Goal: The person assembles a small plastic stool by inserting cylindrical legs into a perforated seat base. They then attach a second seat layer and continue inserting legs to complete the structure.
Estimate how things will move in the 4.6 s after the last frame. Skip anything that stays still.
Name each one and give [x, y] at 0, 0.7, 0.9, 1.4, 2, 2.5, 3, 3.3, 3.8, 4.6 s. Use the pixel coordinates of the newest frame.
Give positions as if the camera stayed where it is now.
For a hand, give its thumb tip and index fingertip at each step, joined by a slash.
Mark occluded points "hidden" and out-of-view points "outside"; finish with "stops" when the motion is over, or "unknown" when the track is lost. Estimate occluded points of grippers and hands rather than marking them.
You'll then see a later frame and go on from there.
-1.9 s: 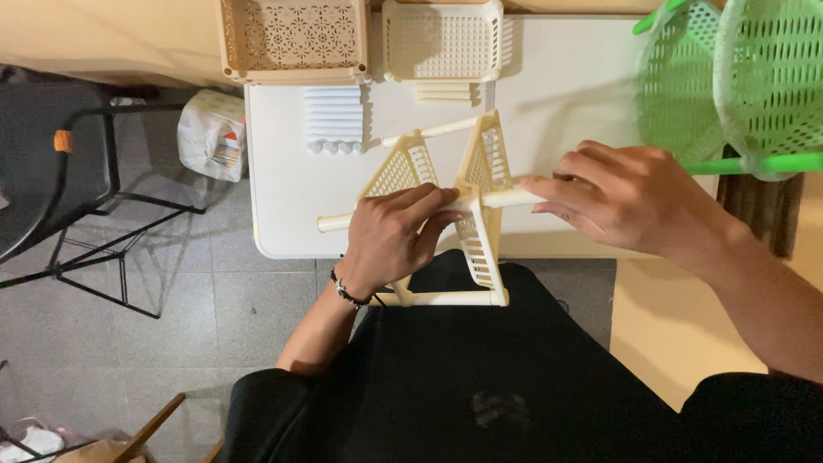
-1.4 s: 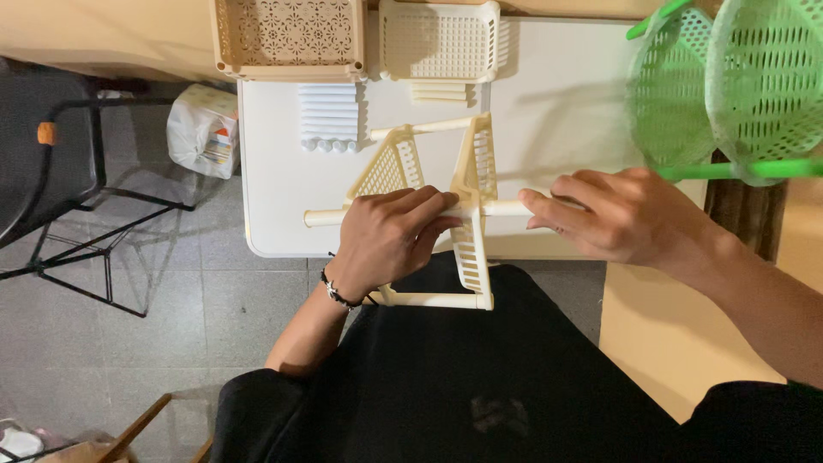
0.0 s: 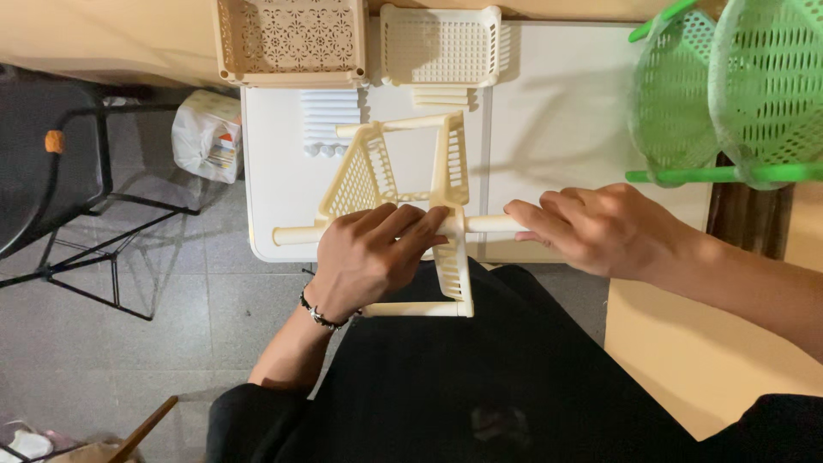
cream two-tier plastic rack: [405, 216] [413, 226] [419, 188] [436, 162] [414, 179] [394, 178] [334, 183] [337, 198] [337, 194] [381, 189]
cream cylindrical leg: [512, 224] [526, 228] [544, 237] [541, 257] [523, 266] [498, 261] [461, 241] [456, 256] [450, 255] [493, 284]
cream cylindrical leg: [440, 100] [440, 100] [440, 100] [440, 100] [440, 100] [440, 100] [440, 100] [438, 106] [452, 142] [524, 174]
left hand: [439, 237]/[444, 209] [454, 239]/[461, 211] [468, 249]/[472, 217] [476, 258]/[461, 200] [442, 102]/[399, 58] [421, 122]/[362, 99] [348, 182]/[293, 173] [347, 197]/[297, 187] [362, 204]/[312, 188] [422, 199]/[375, 177]
right hand: [528, 229]/[517, 207] [537, 245]/[527, 227] [533, 254]/[550, 265] [518, 273]/[527, 262] [510, 282]/[529, 259] [481, 277]/[492, 254] [464, 125]/[460, 117] [450, 142]/[448, 122] [460, 163]/[467, 154] [529, 195]/[532, 172]

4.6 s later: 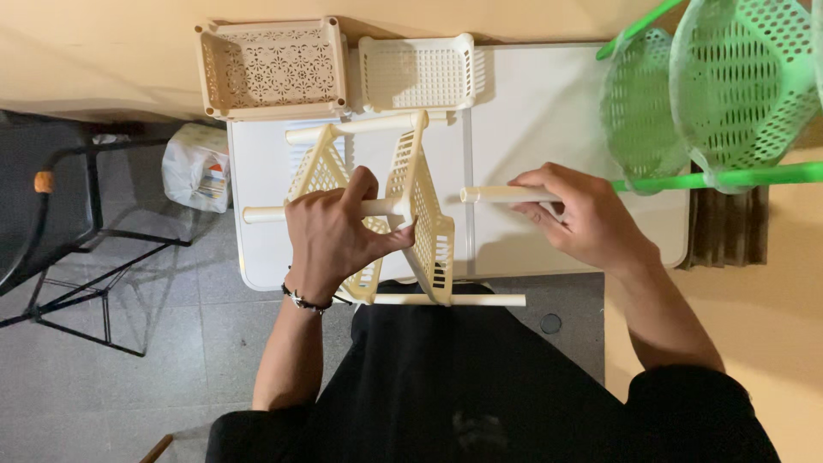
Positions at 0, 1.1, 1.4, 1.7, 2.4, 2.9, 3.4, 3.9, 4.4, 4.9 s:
cream two-tier plastic rack: [375, 212] [390, 215] [392, 206] [395, 212] [390, 215] [391, 208] [416, 192] [381, 216] [360, 225] [356, 226]
cream cylindrical leg: [489, 300] [486, 320] [483, 301] [483, 314] [475, 313] [472, 292] [475, 250] [478, 210] [450, 215] [442, 209]
cream cylindrical leg: [511, 194] [508, 230] [510, 224] [508, 238] [497, 266] [486, 260] [500, 259] [469, 274] [443, 269] [420, 254]
left hand: [415, 220]/[370, 201] [458, 232]/[411, 210] [457, 227]/[410, 203] [465, 240]/[425, 204] [457, 274]/[416, 233] [450, 268]/[416, 235] [468, 281]/[434, 235] [450, 216]/[382, 167] [402, 227]/[351, 202] [391, 240]/[337, 216]
right hand: [518, 211]/[520, 190] [519, 233]/[520, 225] [515, 228]/[514, 200] [515, 231]/[508, 213] [519, 263]/[504, 271] [506, 253]/[502, 253] [500, 271]/[514, 273] [466, 290]/[483, 271] [443, 280]/[452, 264] [448, 133]/[444, 130]

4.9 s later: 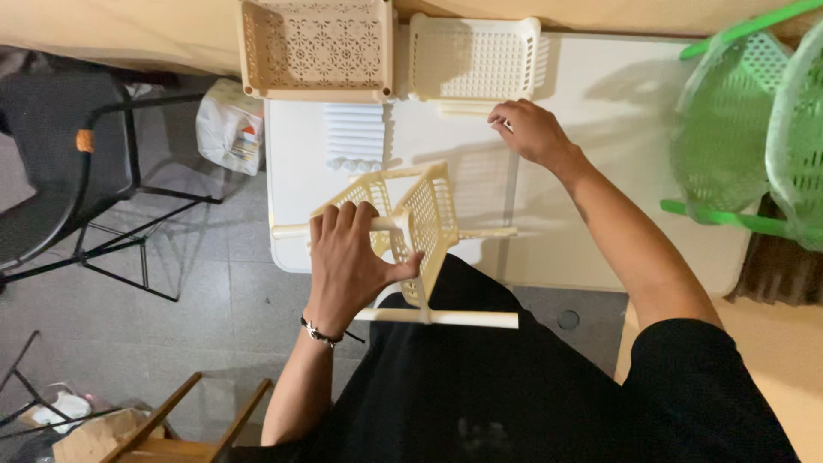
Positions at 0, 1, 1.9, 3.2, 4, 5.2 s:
cream two-tier plastic rack: [392, 240] [407, 236] [439, 269] [440, 265] [445, 267] [441, 239]
cream cylindrical leg: [489, 233] [510, 250] [564, 265] [548, 270] hidden [543, 231]
cream cylindrical leg: [473, 319] [464, 353] [560, 381] [557, 372] [554, 379] [549, 355]
cream cylindrical leg: [468, 109] [473, 154] [594, 262] [589, 287] [577, 278] [584, 304]
left hand: [429, 260]/[373, 228] [426, 257]/[384, 248] [466, 269]/[451, 243] [491, 270]/[492, 235] [496, 276]/[492, 240] [496, 282]/[501, 246]
right hand: [497, 130]/[493, 125] [486, 168]/[480, 157] [588, 246]/[594, 232] [582, 265]/[589, 244] [583, 267]/[564, 258] [553, 283]/[557, 287]

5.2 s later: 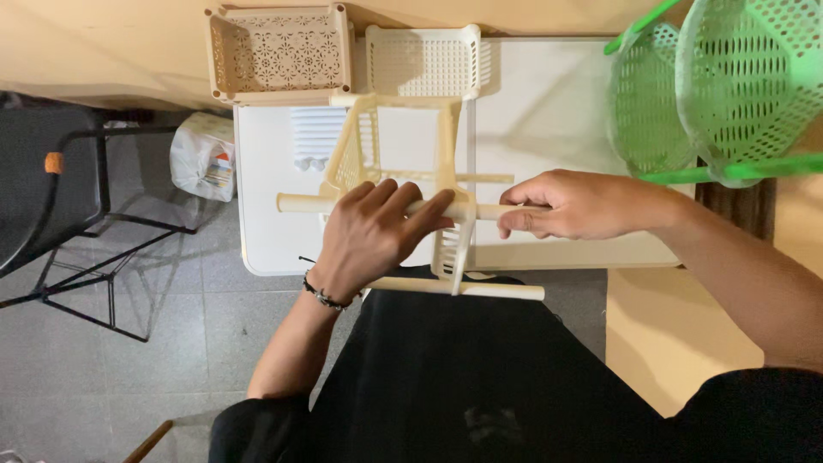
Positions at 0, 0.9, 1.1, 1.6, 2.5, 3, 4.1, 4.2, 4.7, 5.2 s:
cream two-tier plastic rack: [399, 193] [393, 182] [378, 193] [359, 199] [316, 221] [326, 215] [400, 213] [404, 221] stops
cream cylindrical leg: [486, 179] [467, 88] [452, 96] [423, 91] [344, 118] [361, 112] [486, 111] [493, 118] [514, 114] [513, 115]
cream cylindrical leg: [503, 291] [490, 233] [478, 233] [452, 216] [406, 204] [416, 199] [499, 230] [505, 239] [517, 241] [513, 243]
cream cylindrical leg: [514, 212] [487, 258] [478, 267] [461, 269] [424, 255] [433, 252] [505, 294] [512, 305] [519, 309] [515, 311]
cream cylindrical leg: hidden hidden hidden hidden [433, 123] [434, 161] [496, 176] [494, 180] [507, 176] [508, 177]
left hand: [449, 225]/[449, 189] [442, 116]/[381, 58] [422, 116]/[380, 101] [380, 155]/[344, 125] [319, 201]/[281, 182] [337, 196]/[303, 174] [435, 202]/[439, 161] [442, 204]/[445, 164] [454, 203]/[450, 154] [459, 203]/[433, 165]
right hand: [500, 226]/[508, 237] [484, 265]/[502, 251] [484, 257]/[487, 254] [455, 288]/[463, 263] [447, 164]/[444, 129] [443, 173]/[442, 157] [505, 191]/[513, 170] [504, 193]/[511, 172] [515, 189]/[526, 166] [532, 175]/[526, 172]

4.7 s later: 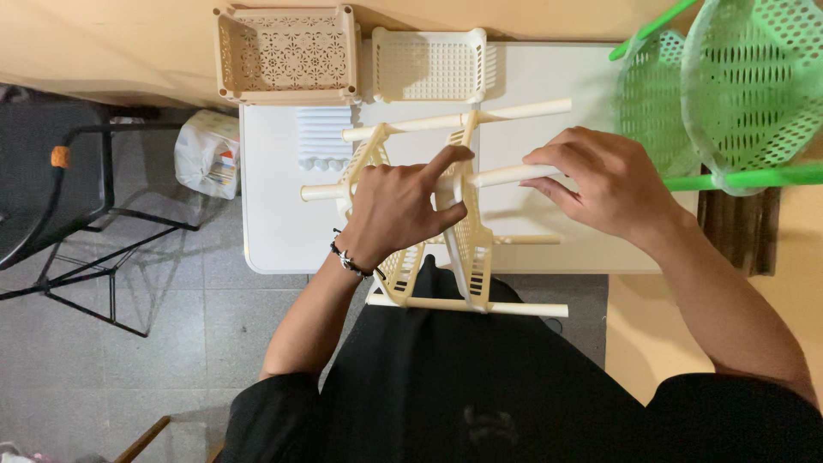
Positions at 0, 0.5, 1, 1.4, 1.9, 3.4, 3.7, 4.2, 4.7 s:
cream two-tier plastic rack: [422, 216] [414, 219] [409, 212] [416, 185] [431, 184] [465, 187] [442, 189] stops
cream cylindrical leg: [525, 111] [524, 112] [525, 118] [546, 98] [568, 122] [390, 127] [366, 148] [366, 170] [368, 179]
cream cylindrical leg: [527, 239] [523, 241] [501, 239] [506, 225] [512, 209] [556, 143] [518, 148] [513, 162] [514, 169]
cream cylindrical leg: [529, 309] [525, 310] [505, 306] [505, 276] [504, 280] [551, 239] [518, 234] [514, 238] [513, 239]
cream cylindrical leg: [517, 174] [518, 175] [524, 189] [523, 199] [523, 224] [380, 228] [365, 241] [370, 255] [372, 264]
left hand: [463, 201]/[459, 151] [468, 201]/[442, 163] [473, 210]/[450, 174] [480, 214]/[458, 177] [481, 231]/[467, 194] [408, 221]/[394, 221] [399, 232]/[386, 220] stops
right hand: [524, 187]/[536, 164] [542, 173]/[537, 170] [530, 211]/[541, 200] [534, 207]/[527, 200] [542, 229]/[546, 246] [529, 209]/[524, 189] [495, 215]/[488, 196] [520, 181]/[507, 185] [480, 99]/[489, 102]

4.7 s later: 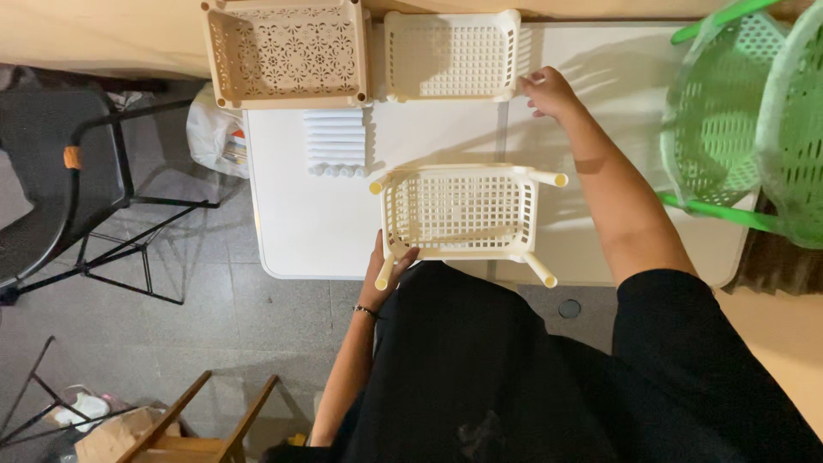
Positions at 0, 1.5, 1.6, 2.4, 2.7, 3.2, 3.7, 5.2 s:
cream two-tier plastic rack: [459, 212] [480, 382] [480, 382] [416, 288] [424, 293] [460, 258] [448, 301] [405, 398]
cream cylindrical leg: [381, 184] hidden hidden [389, 179] [387, 182] [395, 166] [414, 167] [416, 194]
cream cylindrical leg: [548, 177] hidden hidden hidden hidden [566, 174] [544, 168] hidden
cream cylindrical leg: [540, 269] [552, 268] [552, 268] [553, 260] [553, 257] [557, 253] [593, 221] hidden
cream cylindrical leg: [386, 273] [394, 292] [394, 292] [388, 281] [387, 277] [394, 258] [472, 261] [524, 314]
cream perforated basket tray: [451, 57] [532, 171] [523, 184] [617, 227] [609, 210] [708, 189] [714, 161] [569, 175]
left hand: [417, 249]/[401, 234] [399, 187]/[396, 172] [404, 205]/[401, 201] [454, 255]/[441, 268] [454, 276]/[457, 277] [413, 270]/[394, 243] [480, 270]/[473, 245] [517, 319]/[521, 287]
right hand: [514, 78]/[525, 80] [648, 175]/[662, 165] [666, 171]/[664, 161] [607, 384]/[702, 332] [615, 309]/[689, 263] [684, 333]/[741, 294] [663, 265]/[683, 256] [573, 264]/[594, 244]

